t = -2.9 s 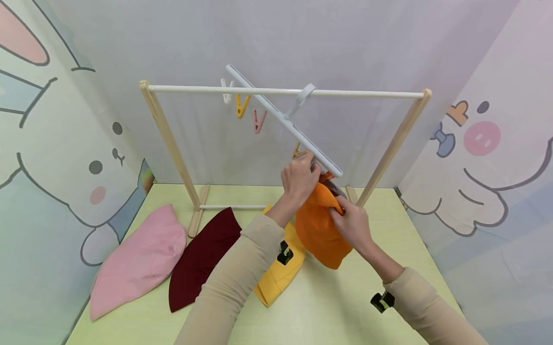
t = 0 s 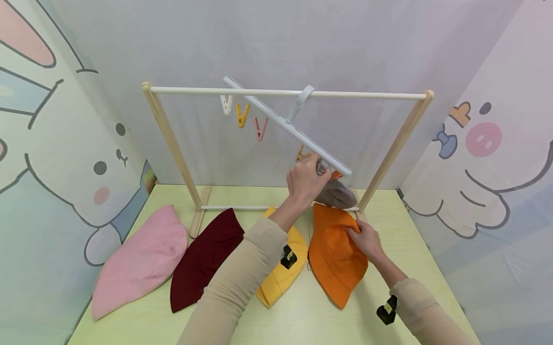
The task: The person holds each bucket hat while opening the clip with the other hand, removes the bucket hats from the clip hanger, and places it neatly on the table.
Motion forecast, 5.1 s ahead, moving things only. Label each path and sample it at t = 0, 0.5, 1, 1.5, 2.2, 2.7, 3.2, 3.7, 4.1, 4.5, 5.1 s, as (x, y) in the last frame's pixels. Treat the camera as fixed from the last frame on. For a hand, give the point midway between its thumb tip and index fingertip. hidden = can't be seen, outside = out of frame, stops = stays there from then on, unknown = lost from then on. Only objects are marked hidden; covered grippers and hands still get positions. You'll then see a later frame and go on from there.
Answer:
right hand: (352, 231) (355, 234) (358, 242) (359, 248) (363, 250) (365, 249) (369, 247) (369, 242) (368, 233) (368, 224) (362, 214)

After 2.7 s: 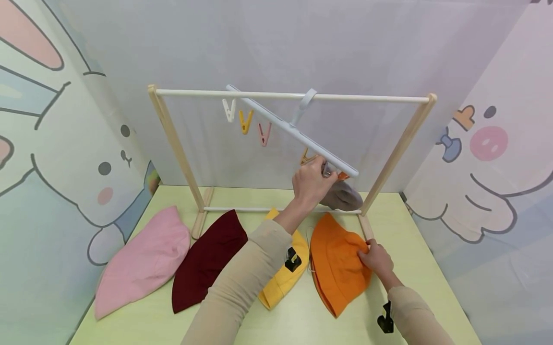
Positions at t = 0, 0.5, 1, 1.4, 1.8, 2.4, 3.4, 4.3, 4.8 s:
gray bucket hat: (343, 196) (343, 196) (343, 196) (343, 196) (343, 196) (343, 196) (343, 199) (341, 209) (343, 210)
right hand: (367, 252) (371, 250) (372, 244) (370, 236) (371, 227) (365, 217) (355, 206) (359, 208) (360, 209)

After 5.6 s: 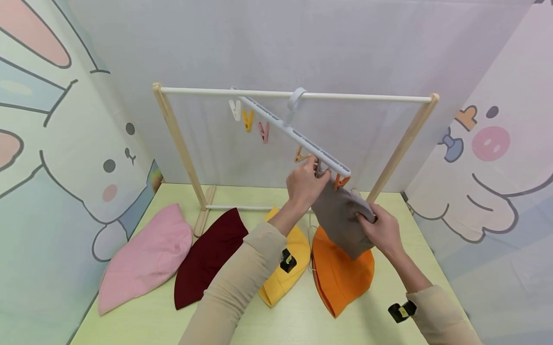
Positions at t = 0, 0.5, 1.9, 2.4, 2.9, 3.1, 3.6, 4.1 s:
gray bucket hat: (344, 218) (343, 223) (343, 236) (343, 238) (343, 244) stops
left hand: (325, 169) (321, 170) (321, 171) (331, 181) (339, 187) stops
right hand: (363, 216) (363, 225) (361, 232) (360, 233) (357, 236) stops

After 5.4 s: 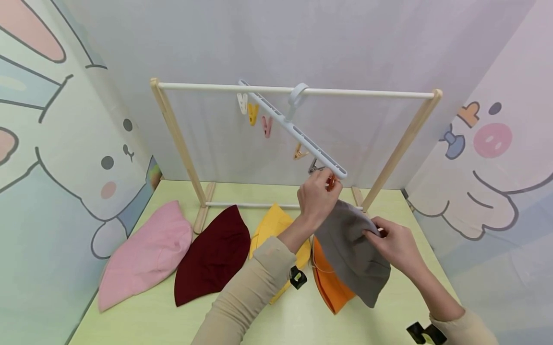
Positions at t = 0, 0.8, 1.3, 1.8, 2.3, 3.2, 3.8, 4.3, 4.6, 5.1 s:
gray bucket hat: (355, 251) (369, 242) (385, 236) (400, 235) (414, 237) (412, 249) (407, 256) (408, 259) stops
left hand: (337, 180) (341, 183) (346, 182) (347, 183) (347, 183) (349, 183) (349, 183) (350, 183) stops
right hand: (369, 235) (388, 229) (408, 225) (424, 223) (441, 225) (435, 236) (428, 239) (431, 242) (435, 243) (437, 246)

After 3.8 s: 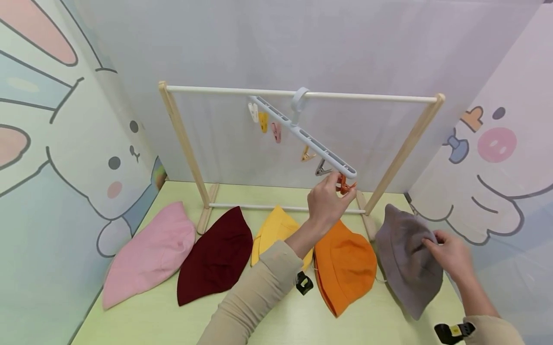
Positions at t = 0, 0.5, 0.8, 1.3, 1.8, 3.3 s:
left hand: (352, 185) (353, 185) (352, 185) (356, 183) (343, 187) (276, 213)
right hand: (431, 243) (435, 245) (438, 247) (440, 250) (444, 250) (446, 259)

